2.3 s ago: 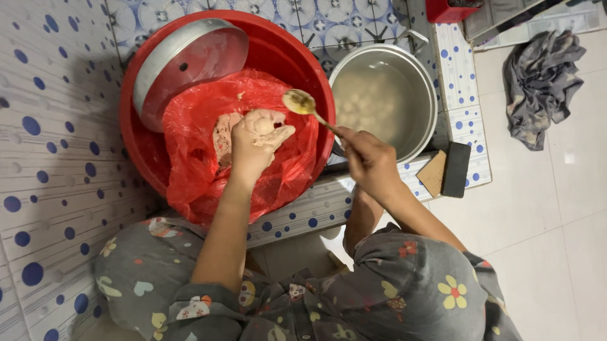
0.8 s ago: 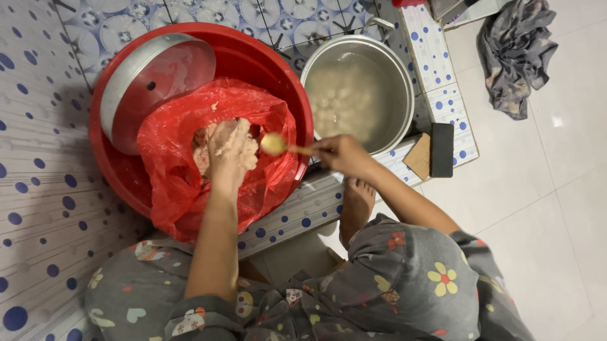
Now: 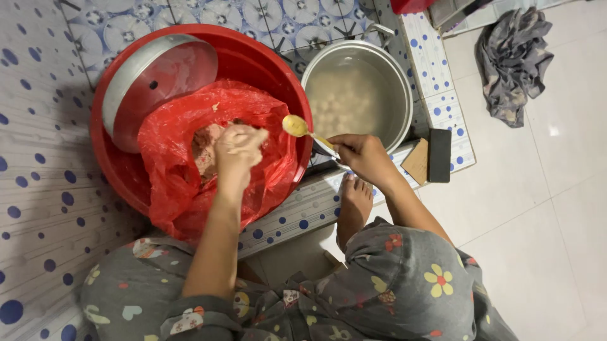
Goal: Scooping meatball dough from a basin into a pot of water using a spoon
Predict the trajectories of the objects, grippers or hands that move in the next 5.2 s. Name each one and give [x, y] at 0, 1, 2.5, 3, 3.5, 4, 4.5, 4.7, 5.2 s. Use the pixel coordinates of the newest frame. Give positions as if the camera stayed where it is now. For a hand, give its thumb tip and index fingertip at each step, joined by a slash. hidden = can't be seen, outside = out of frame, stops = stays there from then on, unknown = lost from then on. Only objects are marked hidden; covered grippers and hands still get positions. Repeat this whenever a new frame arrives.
gold spoon: [310, 134] [305, 129] [265, 138] [325, 115] [326, 94] [266, 155] [260, 151] [275, 130] [259, 159]
handful of meatball dough: [243, 140] [240, 141] [241, 142] [240, 146] [241, 145] [234, 147] [235, 156] [227, 148] [224, 148]
round dough meatball: hidden [246, 137] [244, 139] [310, 103] hidden hidden hidden hidden hidden
left hand: [265, 130]/[253, 130] [283, 141]/[264, 139] [263, 145]/[256, 137] [253, 147]/[247, 149] [254, 141]/[245, 151] [241, 161]/[230, 135] [238, 120]/[247, 140] [212, 114]/[222, 139] [222, 124]/[229, 137]
right hand: [334, 151]/[324, 143] [330, 147]/[323, 140] [302, 159]/[288, 151] [343, 132]/[338, 126] [341, 119]/[336, 109] [299, 171]/[286, 166] [305, 160]/[290, 156] [304, 153]/[293, 141] [282, 177]/[273, 171]

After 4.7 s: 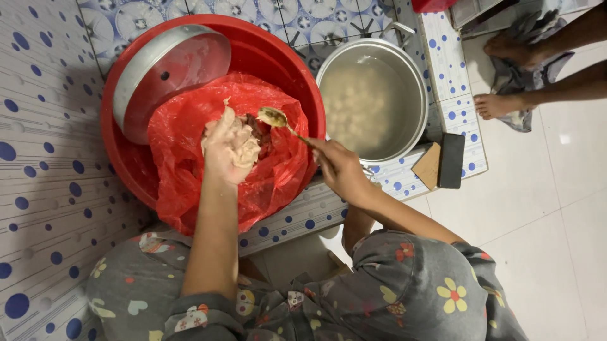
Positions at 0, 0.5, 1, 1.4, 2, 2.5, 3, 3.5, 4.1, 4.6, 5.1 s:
gold spoon: [288, 128] [270, 157] [269, 136] [264, 141] [253, 157] [269, 146] [310, 116] [313, 117] [312, 118] [312, 118] [293, 119]
handful of meatball dough: [239, 145] [235, 144] [238, 140] [232, 139] [234, 139] [247, 139] [236, 134] [244, 134] [243, 134] [241, 138] [247, 132]
left hand: [225, 109]/[234, 135] [233, 119]/[240, 133] [232, 116]/[230, 105] [225, 112]/[226, 121] [216, 114]/[218, 126] [226, 118]/[245, 125] [253, 119]/[247, 118] [246, 112]/[259, 132] [257, 120]/[260, 129] [268, 131]/[259, 137] [281, 132]/[260, 122]
right hand: [317, 153]/[306, 141] [292, 177]/[283, 170] [312, 159]/[296, 147] [308, 159]/[292, 148] [300, 175]/[283, 160] [307, 161]/[290, 149] [335, 139]/[327, 129] [339, 140]/[330, 129] [338, 140]/[331, 131] [339, 140]/[331, 131] [324, 146]/[314, 134]

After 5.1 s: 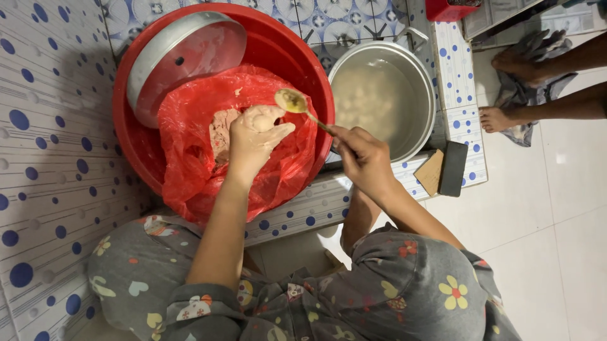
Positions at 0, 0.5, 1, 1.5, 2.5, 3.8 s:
gold spoon: [307, 113] [292, 132] [363, 111] [389, 86] [292, 158] [288, 206]
handful of meatball dough: [260, 123] [263, 130] [256, 132] [256, 131] [238, 155] [243, 195]
round dough meatball: [263, 122] [267, 126] [351, 94] hidden hidden hidden
left hand: [293, 126]/[273, 113] [273, 122]/[275, 129] [271, 133]/[263, 134] [272, 131]/[263, 137] [190, 103]/[220, 151] [222, 157]/[232, 191]
right hand: [336, 142]/[328, 129] [325, 157]/[311, 147] [376, 131]/[372, 125] [395, 110]/[393, 99] [333, 182]/[314, 168] [318, 236]/[306, 227]

